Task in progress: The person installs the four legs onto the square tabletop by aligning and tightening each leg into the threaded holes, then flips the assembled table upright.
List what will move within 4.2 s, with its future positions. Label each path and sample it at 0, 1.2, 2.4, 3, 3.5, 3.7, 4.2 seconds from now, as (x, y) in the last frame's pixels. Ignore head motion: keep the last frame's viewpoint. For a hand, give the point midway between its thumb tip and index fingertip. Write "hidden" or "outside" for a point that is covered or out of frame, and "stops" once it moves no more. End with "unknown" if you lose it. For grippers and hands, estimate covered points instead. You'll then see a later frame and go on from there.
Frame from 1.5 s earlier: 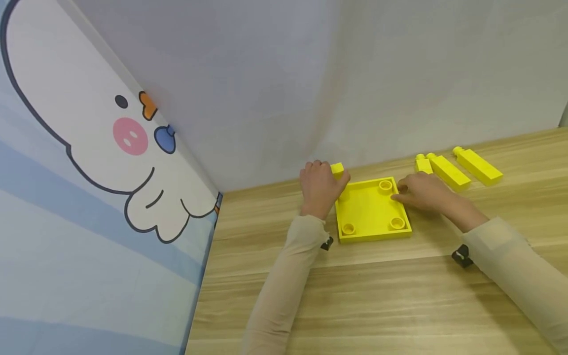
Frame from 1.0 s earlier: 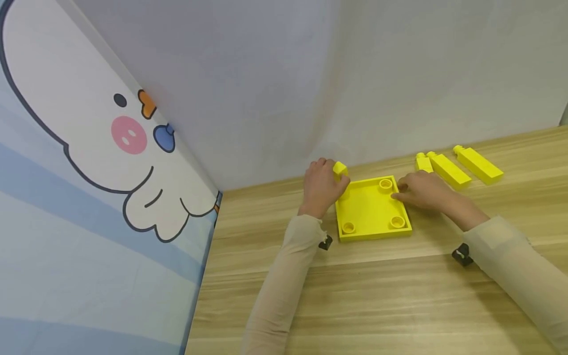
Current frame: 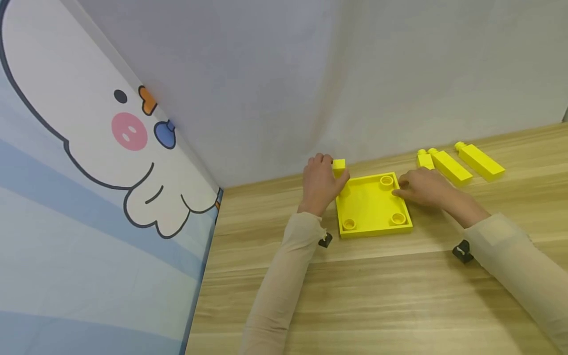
left hand: (334, 168) (324, 187) (333, 200) stops
right hand: (391, 193) (390, 190) (394, 177) (419, 179) (425, 187) (426, 180) (423, 155)

